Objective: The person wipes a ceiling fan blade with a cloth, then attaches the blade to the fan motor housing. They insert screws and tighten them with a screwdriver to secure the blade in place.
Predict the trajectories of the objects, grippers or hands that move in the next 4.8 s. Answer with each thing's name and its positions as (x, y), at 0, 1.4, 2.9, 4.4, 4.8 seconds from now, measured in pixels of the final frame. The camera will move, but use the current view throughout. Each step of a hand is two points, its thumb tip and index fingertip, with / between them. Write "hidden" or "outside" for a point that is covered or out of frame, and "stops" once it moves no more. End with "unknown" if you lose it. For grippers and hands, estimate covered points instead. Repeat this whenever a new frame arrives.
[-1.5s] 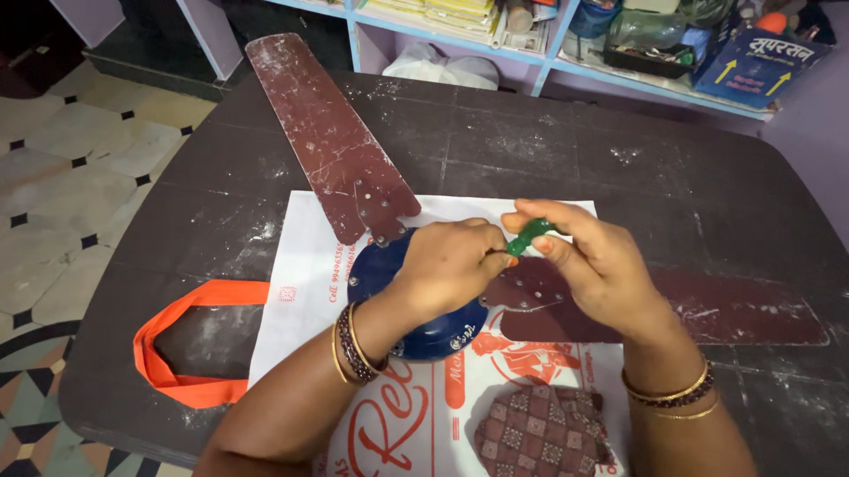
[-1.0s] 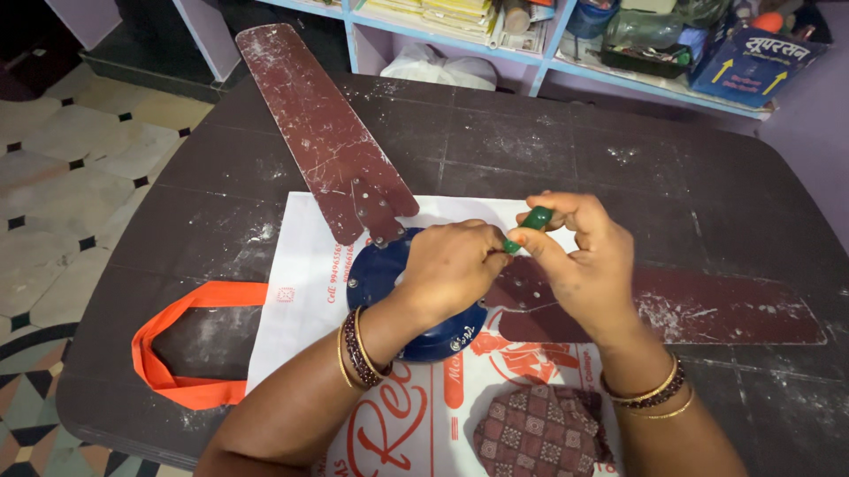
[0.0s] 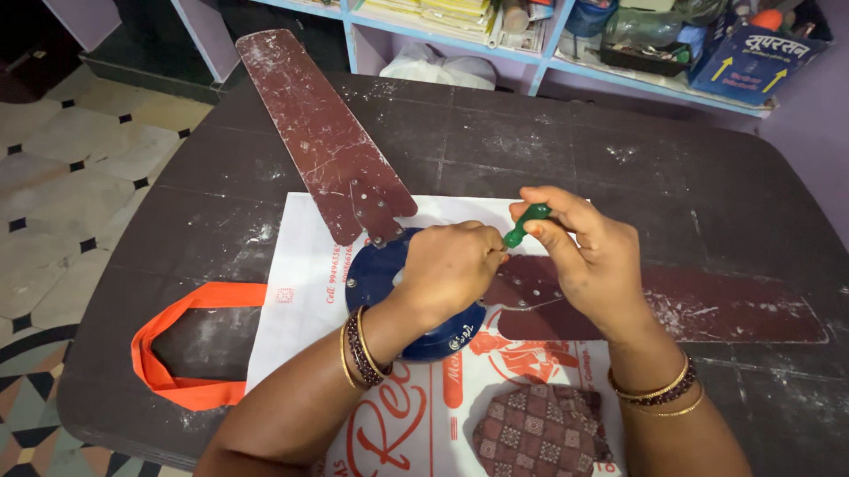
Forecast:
left hand: (506, 251)/(495, 255) (500, 263)/(511, 251) (504, 263)/(493, 266) (494, 275)/(490, 266) (484, 282)/(491, 263)

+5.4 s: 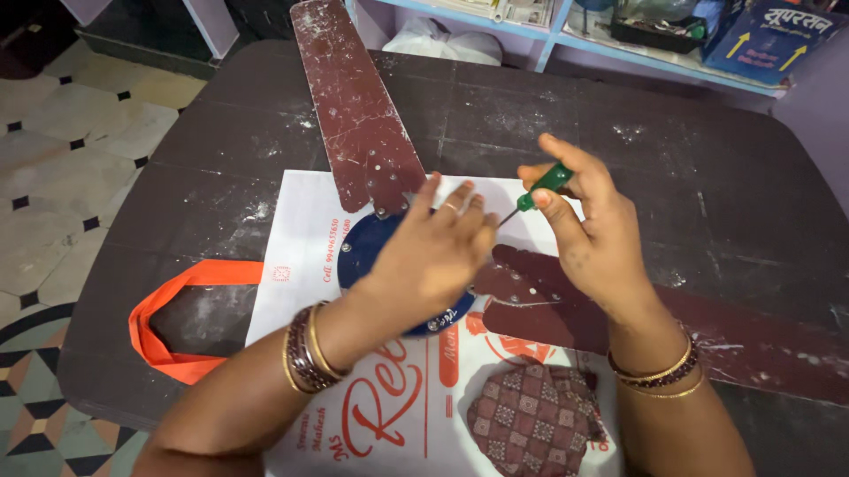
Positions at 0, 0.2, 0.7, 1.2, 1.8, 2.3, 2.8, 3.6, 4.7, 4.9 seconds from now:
green-handled screwdriver: (529, 200) (544, 196) (534, 206) (531, 208) (519, 216) (530, 206) (515, 213) stops
left hand: (473, 257)/(483, 218) (459, 242)/(445, 239) (459, 237)/(453, 217) (457, 244)/(451, 218) (460, 288)/(466, 263) (464, 276)/(463, 255) (464, 268)/(460, 246) (460, 263)/(463, 240) (460, 259)/(463, 232) (458, 257)/(461, 230)
right hand: (535, 195)/(549, 144) (559, 185)/(574, 136) (550, 192)/(558, 148) (545, 195)/(552, 151) (532, 203)/(528, 166) (540, 187)/(550, 151) (512, 200)/(530, 146) (521, 196)/(531, 162) stops

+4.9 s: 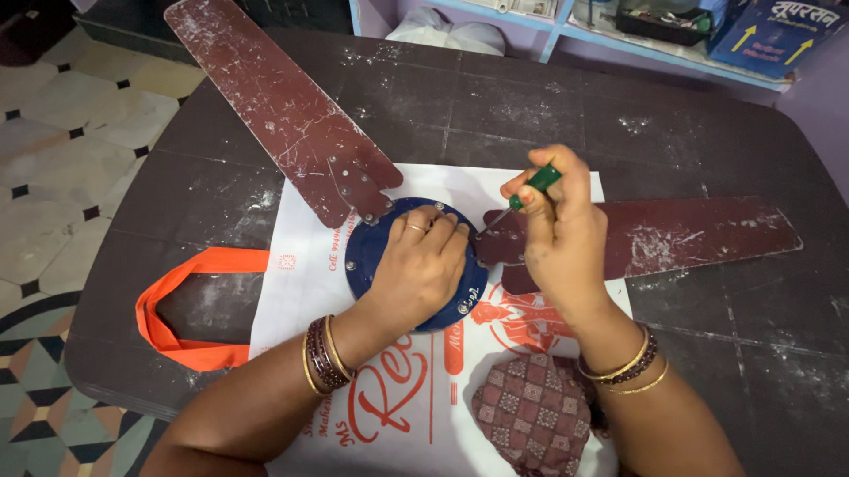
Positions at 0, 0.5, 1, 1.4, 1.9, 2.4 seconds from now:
green-handled screwdriver: (519, 200) (601, 174) (575, 204) (631, 150) (550, 186) (542, 186)
left hand: (461, 249)/(464, 222) (464, 270)/(465, 216) (440, 333)/(474, 251) (470, 335)/(491, 282) (455, 344)/(457, 325) (455, 321)/(474, 302)
right hand: (520, 185)/(537, 155) (615, 156)/(666, 120) (600, 183)/(626, 130) (604, 144)/(640, 116) (543, 197)/(556, 192) (540, 196)/(544, 188)

